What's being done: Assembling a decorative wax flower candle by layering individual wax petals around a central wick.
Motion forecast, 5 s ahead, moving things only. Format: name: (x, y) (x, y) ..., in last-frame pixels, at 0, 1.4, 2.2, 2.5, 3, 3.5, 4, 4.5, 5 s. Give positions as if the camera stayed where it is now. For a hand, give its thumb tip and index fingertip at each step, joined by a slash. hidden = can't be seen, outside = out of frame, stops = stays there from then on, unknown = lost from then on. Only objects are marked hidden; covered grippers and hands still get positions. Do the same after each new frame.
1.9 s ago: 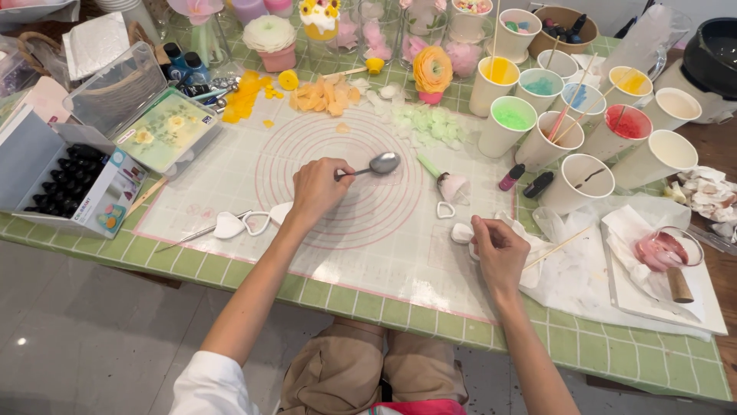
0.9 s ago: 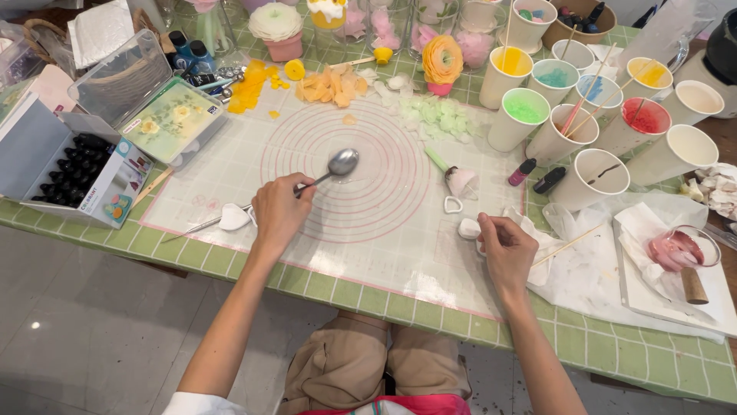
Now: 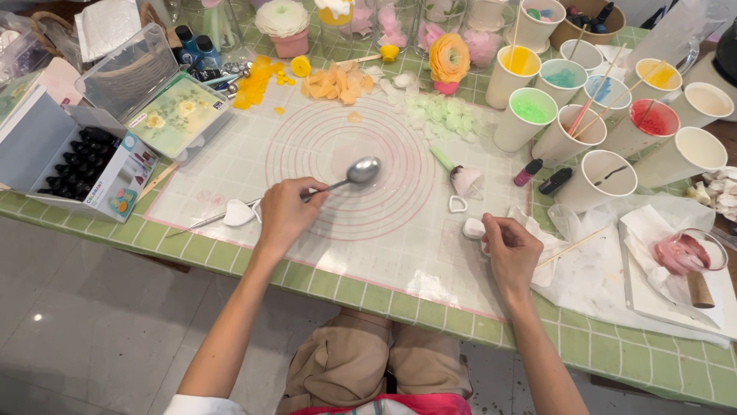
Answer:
metal spoon: (346, 181) (321, 160) (309, 152) (310, 151) (315, 154) (319, 155) (349, 147) (361, 149) (342, 150)
left hand: (326, 195)/(323, 188) (305, 172)/(303, 168) (291, 165)/(291, 161) (291, 165)/(291, 161) (297, 167)/(297, 164) (302, 167)/(301, 163) (337, 154)/(336, 152) (349, 157)/(348, 153) (328, 158)/(328, 155)
right hand: (487, 219)/(484, 222) (458, 183)/(459, 182) (356, 117)/(365, 111) (359, 93)/(366, 86) (400, 67)/(392, 62) (433, 156)/(425, 151) (420, 219)/(413, 216) stops

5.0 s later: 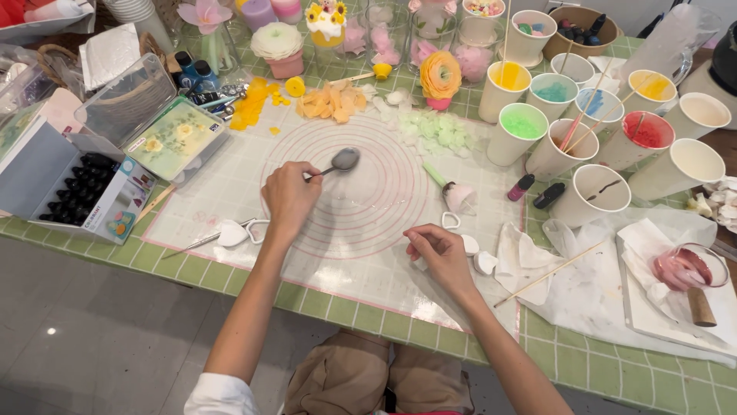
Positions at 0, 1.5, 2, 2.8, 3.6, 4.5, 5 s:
metal spoon: (330, 169) (328, 205) (345, 213) (370, 212) (371, 171) (320, 166) (335, 157)
left hand: (317, 178)/(317, 175) (310, 222)/(311, 219) (328, 231)/(328, 225) (350, 223)/(351, 218) (360, 177)/(359, 173) (309, 173)/(310, 171) (324, 162)/(327, 160)

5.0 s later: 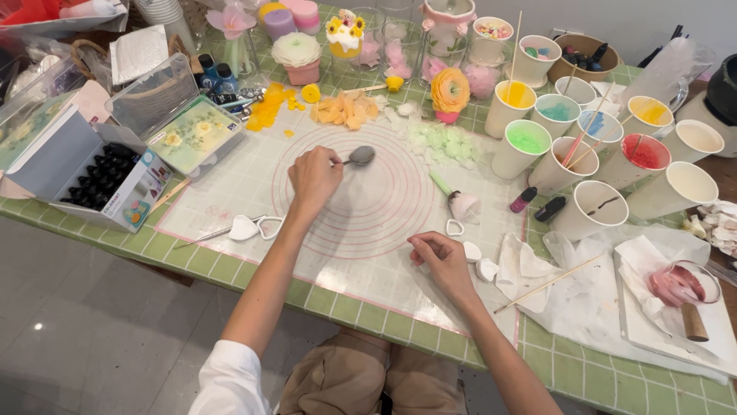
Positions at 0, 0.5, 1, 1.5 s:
metal spoon: (347, 161) (315, 176) (310, 203) (330, 218)
left hand: (336, 166)/(338, 164) (302, 185)/(302, 183) (298, 217)/(296, 214) (315, 233)/(312, 227)
right hand: (417, 242)/(410, 242) (416, 243)/(409, 243) (417, 243)/(411, 244) (430, 231)/(420, 235)

